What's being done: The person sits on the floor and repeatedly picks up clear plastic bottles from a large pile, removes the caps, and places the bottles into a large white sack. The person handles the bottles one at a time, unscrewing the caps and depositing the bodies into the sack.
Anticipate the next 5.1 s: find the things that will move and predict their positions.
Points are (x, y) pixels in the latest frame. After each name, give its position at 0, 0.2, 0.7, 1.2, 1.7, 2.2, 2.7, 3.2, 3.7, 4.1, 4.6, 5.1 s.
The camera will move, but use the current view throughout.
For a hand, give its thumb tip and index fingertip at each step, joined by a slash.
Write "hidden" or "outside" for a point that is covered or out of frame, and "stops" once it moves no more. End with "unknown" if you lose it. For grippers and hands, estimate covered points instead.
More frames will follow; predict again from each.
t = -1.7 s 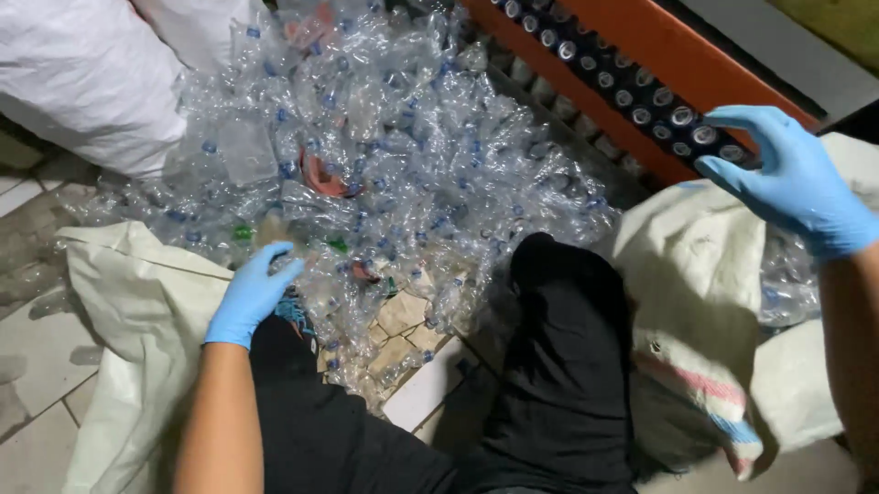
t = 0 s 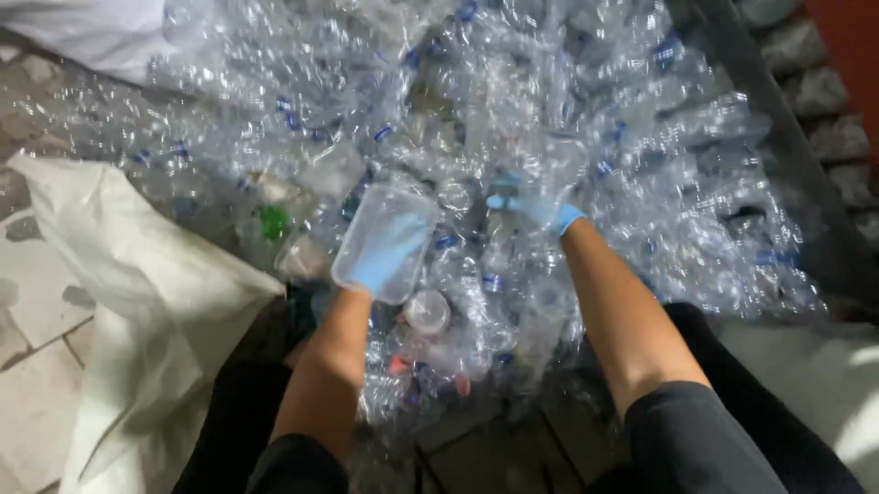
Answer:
clear rectangular plastic container: (385, 242) (391, 249) (411, 237) (416, 240) (400, 266) stops
clear bottle with blue neck ring: hidden hidden hidden hidden hidden hidden (490, 313) (488, 323) (503, 362) (479, 326) (488, 359) (475, 384)
left hand: (423, 231)/(417, 236) (443, 241)/(430, 214) (445, 267)/(429, 250) (445, 306)/(438, 280) (466, 347)/(429, 297) (447, 332)/(422, 291) (450, 317)/(432, 276) (462, 324)/(453, 291) (490, 355)/(509, 353) (499, 360)/(497, 330) (497, 376)/(496, 354) (484, 386)/(498, 378)
right hand: (507, 196)/(493, 184) (510, 200)/(484, 204) (502, 207)/(493, 200) (481, 283)/(481, 242) (495, 301)/(493, 282) (502, 317)/(510, 297) (482, 316)/(493, 308) (492, 308)/(498, 313) (487, 374)/(484, 338) (457, 324)/(473, 302) (494, 393)/(483, 349) (513, 400)/(474, 352)

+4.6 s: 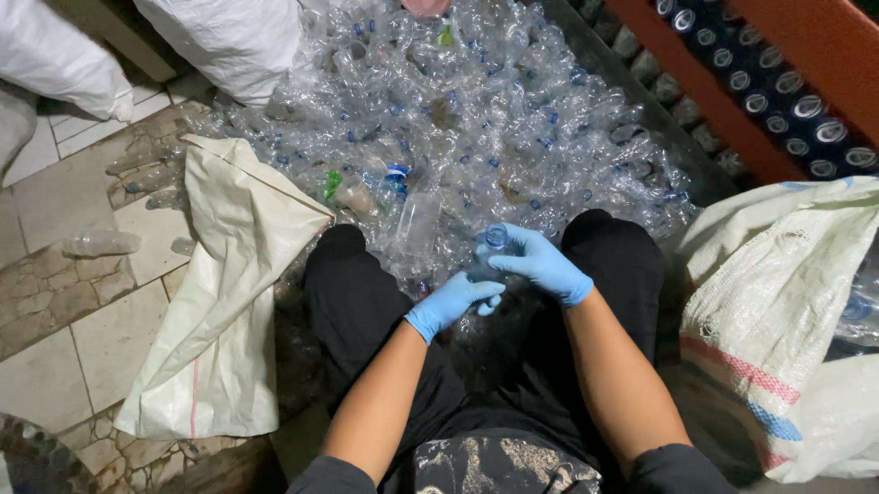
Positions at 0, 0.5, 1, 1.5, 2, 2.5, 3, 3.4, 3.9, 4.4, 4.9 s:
clear bottle with blue neck ring: (486, 263) (475, 271) (485, 259) (481, 255) (507, 278) outside hidden hidden hidden hidden hidden
clear bottle with blue neck ring: hidden hidden hidden hidden hidden hidden hidden hidden (503, 250) (454, 243) (484, 279)
left hand: (497, 291)/(496, 278) (484, 284)/(497, 288) (493, 279)/(488, 281) (468, 285)/(466, 286) (499, 314)/(504, 281) (530, 307)/(534, 284) (484, 277)/(480, 263) (459, 248)/(448, 230) (466, 243)/(455, 224) (475, 281)/(482, 256) (501, 306)/(493, 310)
right hand: (488, 266)/(479, 238) (498, 250)/(471, 235) (490, 236)/(485, 224) (470, 240)/(482, 227) (509, 280)/(520, 246) outside (720, 200)/(738, 158) (518, 220)/(526, 212) (494, 240)/(504, 239) (477, 243)/(470, 223) (464, 265)/(464, 260)

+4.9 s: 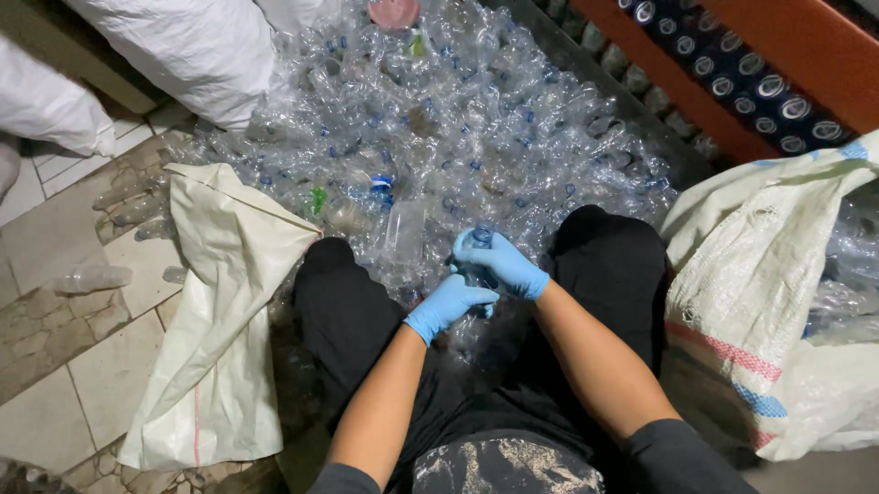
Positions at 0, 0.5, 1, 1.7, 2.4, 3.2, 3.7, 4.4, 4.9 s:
clear bottle with blue neck ring: (477, 269) (468, 265) (474, 275) (473, 279) (502, 323) (482, 271) (520, 270) outside hidden
left hand: (496, 295)/(489, 300) (490, 297)/(493, 299) (492, 297)/(487, 306) (484, 291)/(493, 292) (471, 275)/(527, 294) (480, 260)/(488, 260) (494, 260)/(509, 265) (540, 286)/(543, 284) (478, 202)/(478, 196)
right hand: (455, 256)/(456, 251) (470, 259)/(445, 231) (466, 265)/(458, 254) (467, 263)/(469, 247) (522, 247)/(511, 238) (477, 228)/(473, 225) (539, 224)/(532, 217) outside (606, 232)/(609, 211)

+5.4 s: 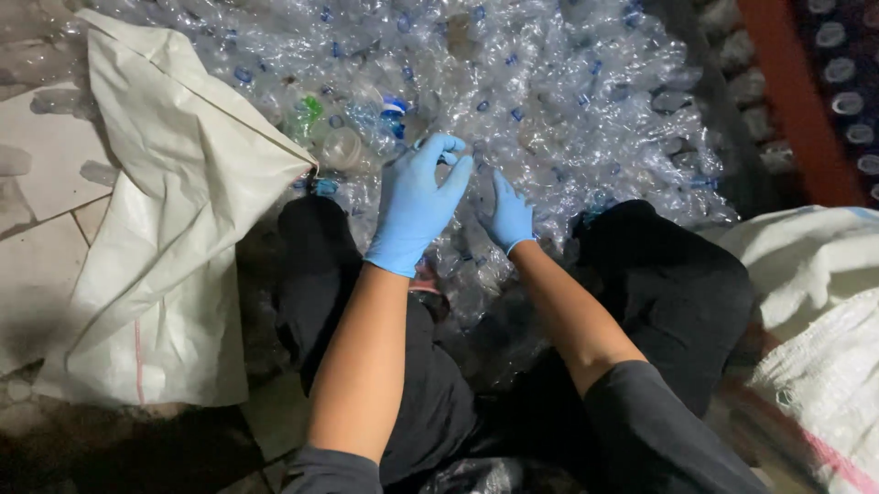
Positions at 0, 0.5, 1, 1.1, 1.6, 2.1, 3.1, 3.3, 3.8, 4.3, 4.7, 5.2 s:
clear bottle with blue neck ring: (485, 203) (520, 169) (517, 263) (528, 288) (534, 255) (540, 273) (548, 305) (551, 257) (543, 241) (537, 258) (559, 316) (523, 266)
left hand: (467, 163)/(463, 153) (485, 190)/(451, 174) (502, 297)/(514, 282) (513, 307)/(531, 290) (528, 317)/(512, 272) (542, 323)/(532, 296) (541, 331)/(552, 325) (523, 292)/(515, 270) (515, 248)/(529, 215) (521, 308)/(510, 280) (549, 372)/(551, 363) (514, 322)/(515, 281)
right hand: (480, 210)/(495, 174) (528, 144)/(524, 137) (563, 258)/(519, 191) (574, 285)/(510, 215) (547, 259)/(535, 228) (565, 263)/(555, 231) (573, 279)/(562, 256) (567, 238)/(566, 220) (576, 207)/(585, 206) (541, 258)/(551, 230) (582, 328)/(553, 300) (534, 243)/(536, 227)

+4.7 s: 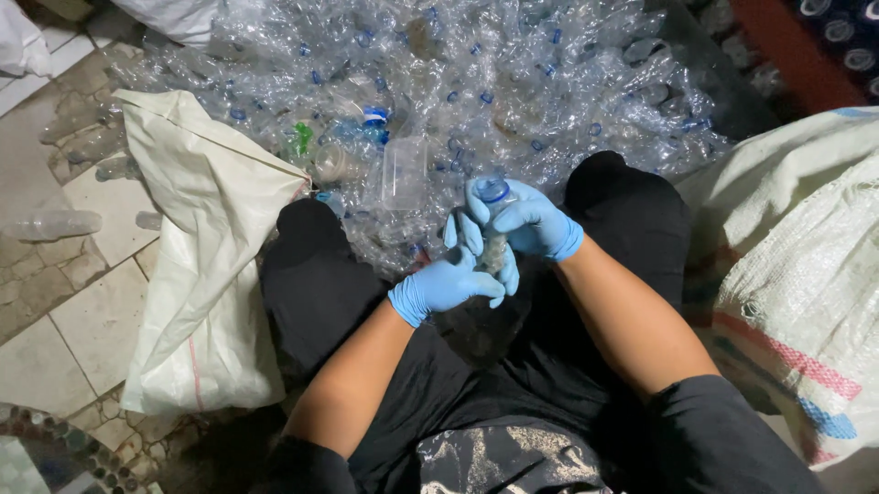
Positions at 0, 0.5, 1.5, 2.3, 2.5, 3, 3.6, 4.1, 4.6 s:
clear bottle with blue neck ring: (492, 233) (484, 207) outside (870, 260) outside hidden hidden hidden hidden
clear bottle with blue neck ring: hidden hidden hidden hidden hidden hidden (474, 271) (464, 155) (480, 249)
left hand: (503, 291)/(504, 282) (494, 264)/(492, 227) (486, 254)/(459, 250) (483, 245)/(461, 249) (479, 246)/(460, 250) (450, 225)/(439, 212) (417, 190)/(407, 169) (461, 213)/(422, 158) (469, 269)/(487, 266)
right hand: (500, 234)/(475, 216) (476, 178)/(477, 163) outside (820, 265)/(861, 217) (873, 252)/outside (813, 93)/(825, 26) (471, 263)/(478, 260) (462, 158)/(460, 146) (496, 205)/(473, 188)

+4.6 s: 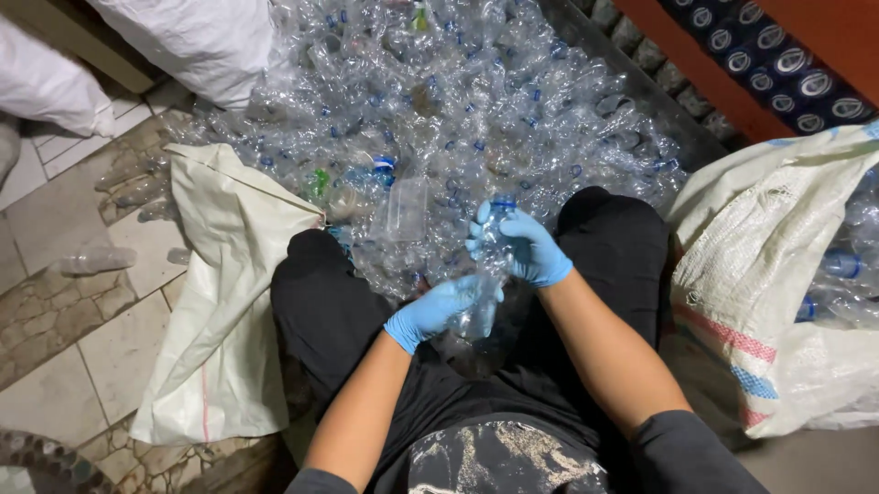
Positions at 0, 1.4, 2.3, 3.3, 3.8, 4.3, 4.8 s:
clear bottle with blue neck ring: (488, 268) (457, 256) (461, 255) (475, 272) (465, 273) outside hidden
left hand: (477, 287)/(495, 287) (474, 271)/(480, 289) (450, 274)/(451, 278) (494, 304)/(492, 299) (481, 295)/(477, 287) (508, 303)/(506, 276) (474, 316)/(475, 296)
right hand: (502, 226)/(482, 213) (455, 237)/(455, 223) (447, 247)/(464, 233) (459, 225)/(461, 236) (456, 239)/(459, 253) outside (620, 310)/(627, 268)

